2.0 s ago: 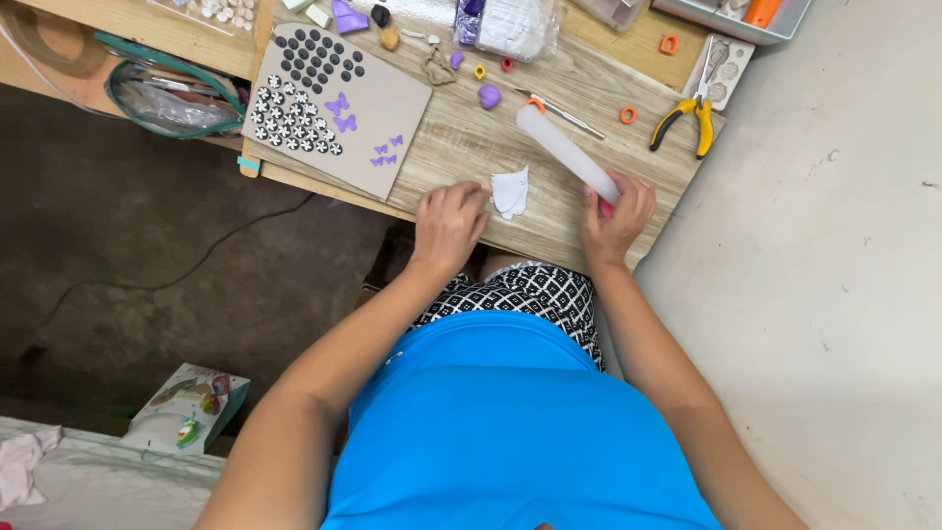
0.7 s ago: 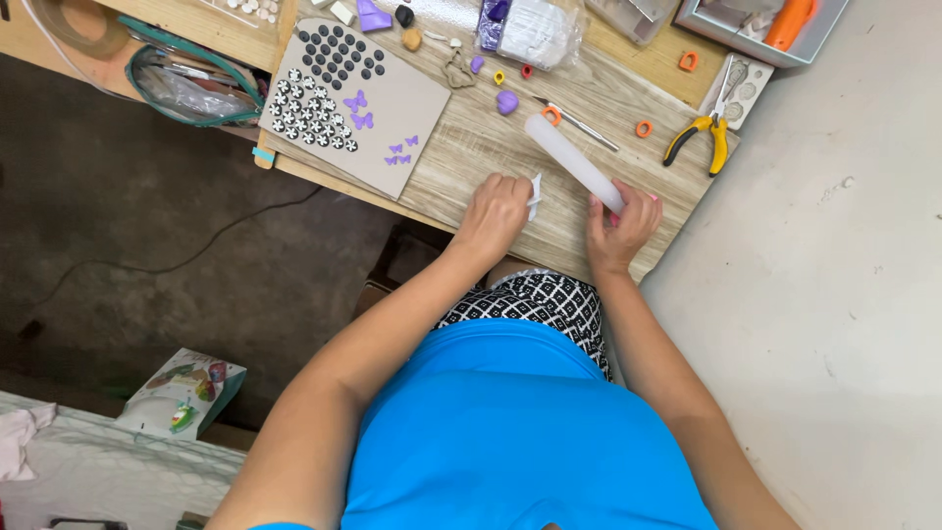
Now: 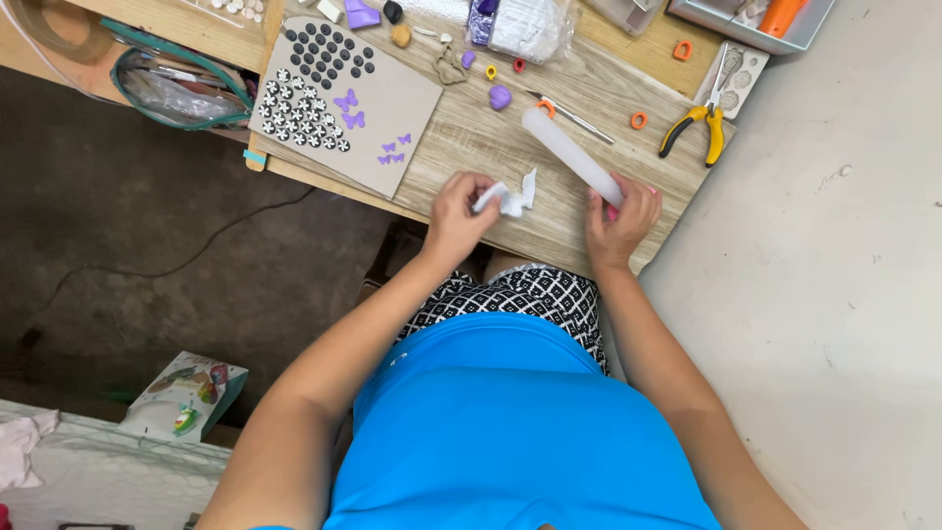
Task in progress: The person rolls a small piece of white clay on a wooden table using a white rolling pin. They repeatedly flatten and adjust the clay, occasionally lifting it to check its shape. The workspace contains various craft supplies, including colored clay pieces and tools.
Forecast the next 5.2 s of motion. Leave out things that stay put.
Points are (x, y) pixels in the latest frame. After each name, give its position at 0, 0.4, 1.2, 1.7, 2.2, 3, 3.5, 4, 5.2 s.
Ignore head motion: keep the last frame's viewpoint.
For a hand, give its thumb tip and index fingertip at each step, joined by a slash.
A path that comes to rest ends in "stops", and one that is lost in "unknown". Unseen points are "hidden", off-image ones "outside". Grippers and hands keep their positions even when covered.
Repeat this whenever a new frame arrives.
white clay piece: (505, 199) (532, 190) (539, 191) (517, 181) (505, 203) (512, 205) (480, 180) (489, 196) (506, 205)
left hand: (499, 202)/(492, 195) (525, 196)/(527, 183) (528, 181)/(531, 175) (511, 189)/(512, 175) (498, 207)/(500, 194) (511, 213)/(502, 202) (468, 153)/(480, 146) (496, 155)/(506, 167) (506, 177)/(507, 189)

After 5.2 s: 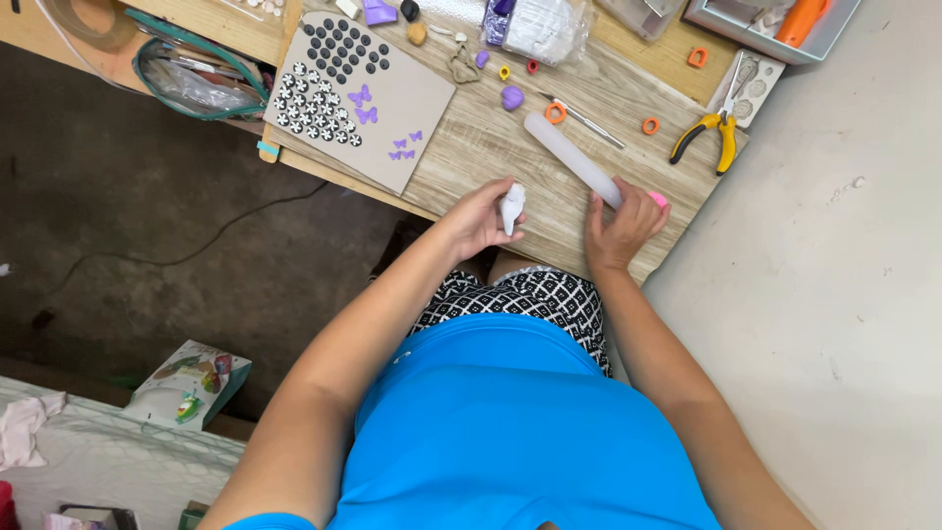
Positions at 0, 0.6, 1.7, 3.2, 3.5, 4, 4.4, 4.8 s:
white clay piece: (512, 208) (496, 205) (515, 196) (505, 220) (509, 217) (515, 211) (511, 199) (507, 184)
left hand: (513, 180)/(514, 192) (501, 167)/(510, 214) (525, 180)/(529, 179) (532, 188)/(538, 184) (516, 169)/(517, 210) (523, 184)/(541, 190) (513, 170)/(538, 177) (497, 154)/(497, 205)

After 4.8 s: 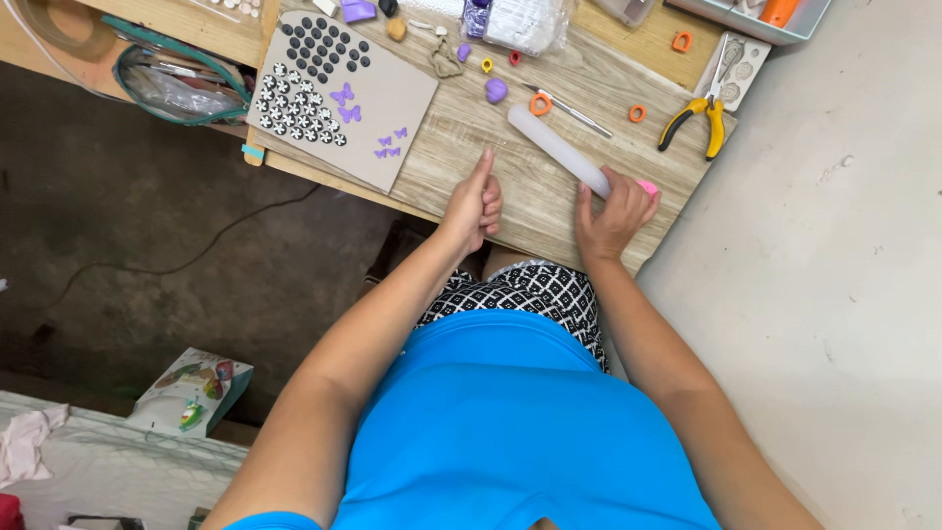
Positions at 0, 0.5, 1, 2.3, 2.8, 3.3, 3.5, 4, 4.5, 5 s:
white clay piece: (496, 177) (490, 157) (509, 147) hidden hidden hidden (514, 183) stops
white rolling pin: (561, 152) (561, 152) (562, 151) (577, 148) (579, 149) (580, 153) (554, 172) (515, 194) (514, 201) (520, 187)
left hand: (484, 147)/(486, 199) (491, 172)/(497, 137) (507, 157)/(510, 142) (582, 197)/(569, 181) (587, 196)/(591, 136) (584, 197)/(578, 139) (484, 167)/(468, 125) (480, 169)/(490, 128) (499, 171)/(486, 119) (506, 140)/(484, 80)
right hand: (581, 183)/(605, 172) (582, 183)/(606, 171) (582, 184)/(606, 173) (592, 186)/(617, 172) (592, 188)/(617, 173) (594, 193)/(619, 177) (576, 205)/(598, 187) (554, 167)/(560, 140) (549, 191)/(568, 151) (557, 151)/(585, 103)

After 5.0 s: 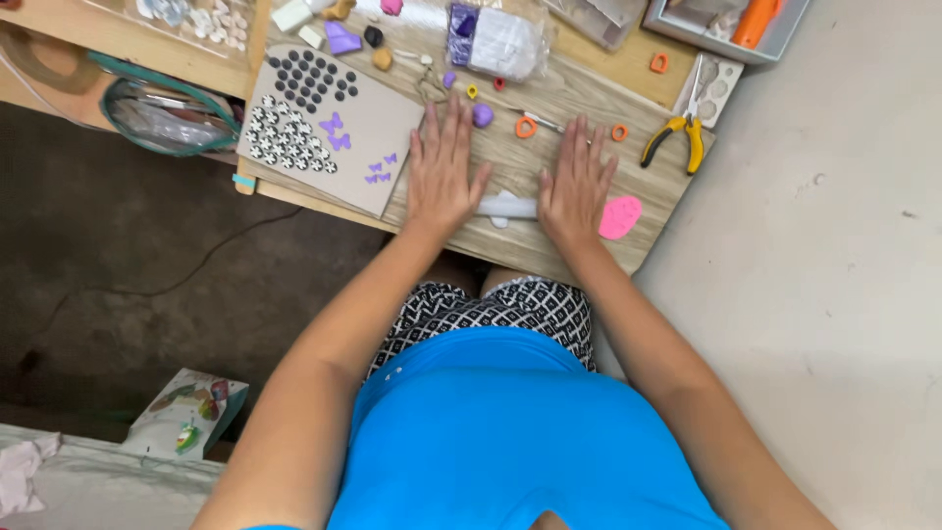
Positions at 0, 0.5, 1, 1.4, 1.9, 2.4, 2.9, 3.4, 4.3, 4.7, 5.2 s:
white rolling pin: (508, 208) (506, 218) (505, 195) (506, 197) (507, 214) (507, 205) (507, 208) (505, 202) (506, 181) stops
silver craft knife: (553, 125) (553, 125) (567, 100) (574, 88) stops
left hand: (493, 163)/(469, 107) (493, 197)/(478, 146) (497, 137)/(465, 81) (498, 144)/(466, 87) (500, 188)/(478, 131) (500, 163)/(468, 106) (499, 177)/(476, 120) (503, 171)/(479, 113) (497, 121)/(462, 68) (499, 142)/(472, 86) (497, 122)/(462, 65)
right hand: (543, 171)/(569, 125) (537, 197)/(559, 154) (545, 138)/(592, 97) (543, 141)/(595, 104) (531, 186)/(574, 145) (538, 152)/(585, 111) (537, 171)/(579, 132) (527, 163)/(568, 120) (540, 110)/(589, 68) (534, 124)/(580, 81) (546, 112)/(592, 69)

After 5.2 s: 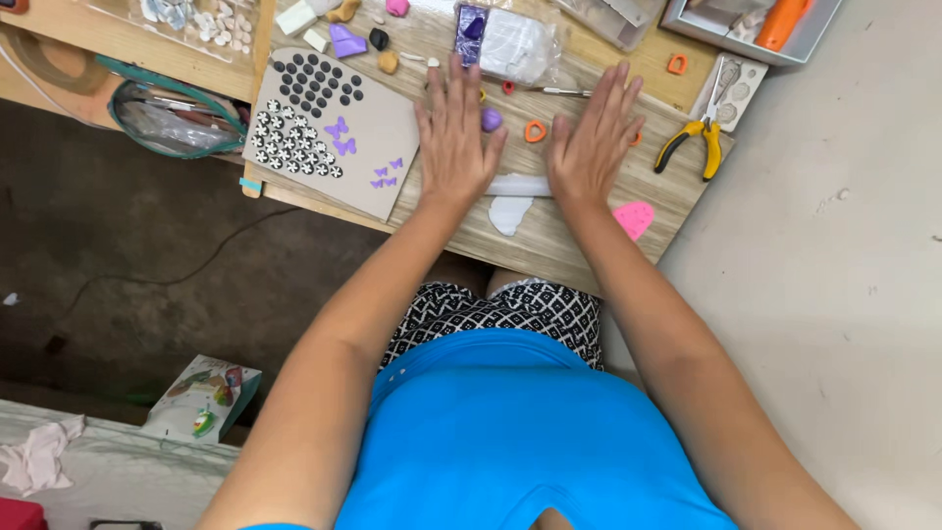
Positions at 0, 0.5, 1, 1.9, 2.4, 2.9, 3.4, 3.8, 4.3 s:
white rolling pin: (517, 185) (519, 202) (513, 225) (510, 242) (514, 221) (512, 230) (510, 220) (514, 205) (515, 205)
left hand: (508, 125)/(474, 66) (506, 154)/(468, 99) (501, 183)/(479, 125) (499, 213)/(484, 160) (506, 167)/(480, 114) (511, 192)/(488, 137) (505, 190)/(481, 134) (508, 164)/(481, 106) (513, 163)/(489, 102)
right hand: (559, 115)/(609, 70) (558, 154)/(610, 118) (552, 190)/(592, 151) (539, 217)/(573, 179) (543, 165)/(581, 123) (533, 190)/(571, 148) (528, 188)/(564, 144) (537, 161)/(577, 112) (544, 160)/(594, 119)

